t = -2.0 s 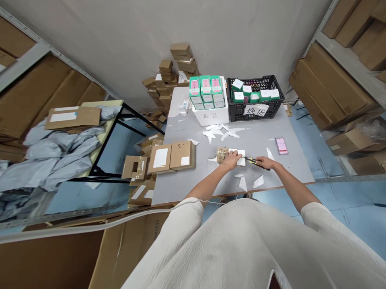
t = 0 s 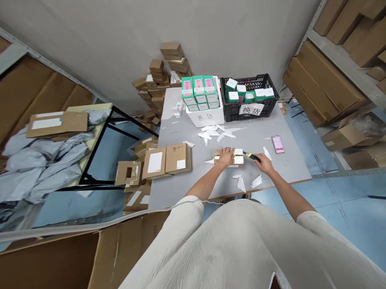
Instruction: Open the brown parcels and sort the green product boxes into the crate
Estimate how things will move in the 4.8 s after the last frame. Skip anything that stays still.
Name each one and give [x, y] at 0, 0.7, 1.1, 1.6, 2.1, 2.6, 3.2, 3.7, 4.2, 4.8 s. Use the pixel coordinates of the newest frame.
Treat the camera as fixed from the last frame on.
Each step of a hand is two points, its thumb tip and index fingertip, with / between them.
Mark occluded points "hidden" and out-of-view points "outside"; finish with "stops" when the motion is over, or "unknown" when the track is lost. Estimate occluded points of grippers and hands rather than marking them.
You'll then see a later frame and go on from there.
small brown cardboard parcel: [229, 157] [229, 156] [228, 155] [226, 158] [227, 162] [227, 164] [227, 164] [225, 163] [227, 162] [229, 161]
black and yellow utility knife: [253, 157] [259, 161] [260, 163] [257, 164] hidden hidden hidden [254, 165] stops
left hand: [233, 155]/[235, 149] [227, 162]/[229, 151] [225, 154]/[225, 148] [224, 159]/[223, 151] [223, 169]/[224, 161] [223, 174]/[226, 172] [221, 178]/[223, 166] [219, 175]/[219, 159] [220, 175]/[218, 156] [221, 173]/[217, 154]
right hand: [254, 160]/[251, 155] [259, 164]/[260, 161] [260, 166]/[261, 163] [260, 167]/[260, 165] [241, 156]/[240, 153] [242, 157]/[240, 155] [238, 156]/[234, 151] [234, 162]/[232, 150] [236, 161]/[233, 149] [248, 158]/[244, 156]

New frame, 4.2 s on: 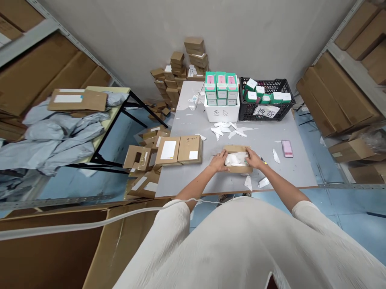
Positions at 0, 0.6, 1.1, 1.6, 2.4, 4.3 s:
green and white product box: hidden hidden hidden [230, 159] [230, 161] [239, 138]
right hand: [247, 159]/[244, 147] [258, 157]/[254, 155] [232, 162]/[228, 163] [232, 161]/[233, 159] [230, 165]/[229, 158] [242, 139]/[245, 128]

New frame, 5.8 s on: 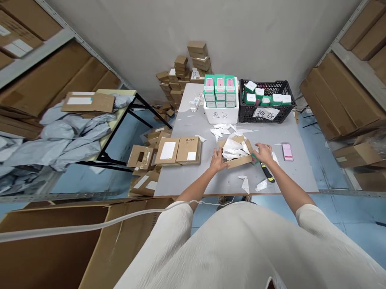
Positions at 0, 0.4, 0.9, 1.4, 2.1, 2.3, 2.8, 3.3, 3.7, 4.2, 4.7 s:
small brown cardboard parcel: [235, 152] [234, 150] [229, 139] [226, 139] stops
green and white product box: [258, 157] [254, 160] [254, 160] [254, 160] [255, 156] [250, 159] [249, 161] stops
left hand: [231, 166]/[222, 148] [226, 158]/[220, 144] [217, 145]/[213, 131] [219, 145]/[217, 132] [252, 164]/[252, 151] [251, 166]/[248, 149] [248, 167]/[248, 154] [246, 167]/[248, 155] [247, 167]/[246, 152] [247, 168]/[246, 151] [249, 168]/[253, 155]
right hand: [254, 151]/[255, 146] [249, 150]/[246, 146] [245, 141]/[244, 135] [244, 143]/[243, 136] [254, 158]/[260, 147] [252, 157]/[254, 153] [254, 164]/[250, 155] [252, 165]/[251, 160] [253, 164]/[250, 159] [255, 153]/[251, 151] [249, 160]/[249, 153]

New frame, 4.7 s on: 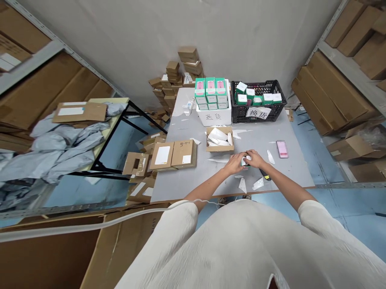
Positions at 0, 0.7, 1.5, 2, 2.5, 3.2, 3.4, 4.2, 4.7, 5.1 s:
cream tumbler with shiny metal end: hidden [245, 160] [243, 160] [245, 154] [246, 145] [243, 143] stops
left hand: [244, 167]/[247, 155] [244, 167]/[243, 160] [242, 168]/[239, 164] [241, 166]/[243, 151] [248, 156]/[244, 145] [246, 149]/[239, 139] [244, 146]/[240, 139] [245, 148]/[240, 140] [244, 145]/[241, 141] [240, 141]/[239, 141]
right hand: [244, 159]/[244, 153] [253, 157]/[249, 157] [245, 163]/[243, 157] [247, 156]/[248, 150] [250, 136]/[256, 129] [246, 144]/[246, 141] [247, 143]/[249, 141] [245, 143]/[249, 141] [245, 145]/[246, 141] [244, 144]/[243, 142]

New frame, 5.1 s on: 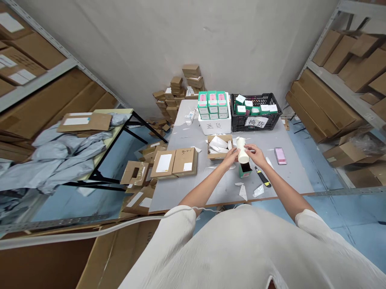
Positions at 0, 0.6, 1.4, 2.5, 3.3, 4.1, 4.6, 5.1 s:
cream tumbler with shiny metal end: [242, 150] [241, 150] [244, 153] [249, 156] [247, 164] [246, 166] hidden hidden
left hand: [241, 147]/[239, 148] [246, 156]/[241, 148] [247, 162]/[243, 150] unknown
right hand: [244, 150]/[243, 148] [245, 150]/[245, 144] [242, 156]/[244, 143] [250, 154]/[253, 145] [247, 168]/[245, 158] [252, 163]/[252, 158] [253, 166]/[249, 163] [250, 170]/[248, 166]

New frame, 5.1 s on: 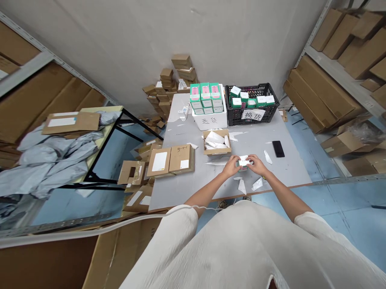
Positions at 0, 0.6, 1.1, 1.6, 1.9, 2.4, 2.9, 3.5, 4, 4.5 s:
green and white product box: [243, 164] [241, 166] [241, 155] [250, 129] [255, 108] [252, 99] stops
left hand: [241, 168]/[241, 161] [238, 171]/[238, 164] [237, 161]/[239, 153] [246, 140]/[247, 128] [253, 123]/[252, 109] [252, 112]/[250, 100] [247, 117]/[247, 108] [230, 134]/[229, 126] [205, 152]/[204, 146] [210, 156]/[208, 146]
right hand: [248, 165]/[246, 161] [245, 170]/[242, 164] [245, 161]/[244, 155] [254, 136]/[254, 131] [259, 118]/[258, 113] [255, 108]/[253, 103] [253, 111]/[252, 103] [242, 133]/[239, 129] [231, 155]/[226, 144] [229, 153]/[229, 145]

